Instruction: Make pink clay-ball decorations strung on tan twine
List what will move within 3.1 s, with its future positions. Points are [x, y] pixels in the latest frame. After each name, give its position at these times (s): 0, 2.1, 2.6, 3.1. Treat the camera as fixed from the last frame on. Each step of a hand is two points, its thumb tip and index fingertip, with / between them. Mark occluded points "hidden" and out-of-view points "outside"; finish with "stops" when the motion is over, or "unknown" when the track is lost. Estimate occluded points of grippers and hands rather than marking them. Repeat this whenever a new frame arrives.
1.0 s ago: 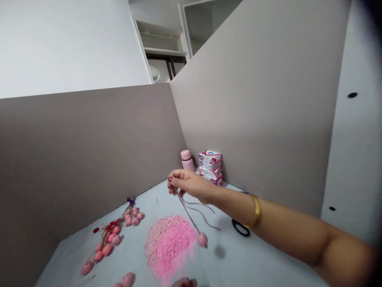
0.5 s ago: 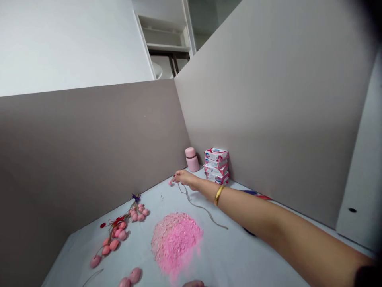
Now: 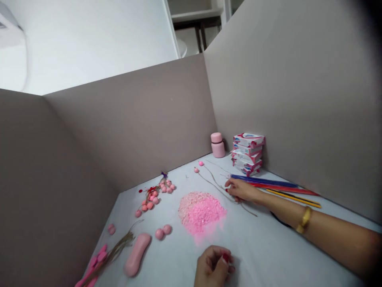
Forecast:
single strand of tan twine: hidden hidden [146, 215] [228, 247]
right hand: [227, 190]/[225, 189] [119, 258]/[118, 246] [168, 189]/[169, 194] [234, 254]/[224, 243]

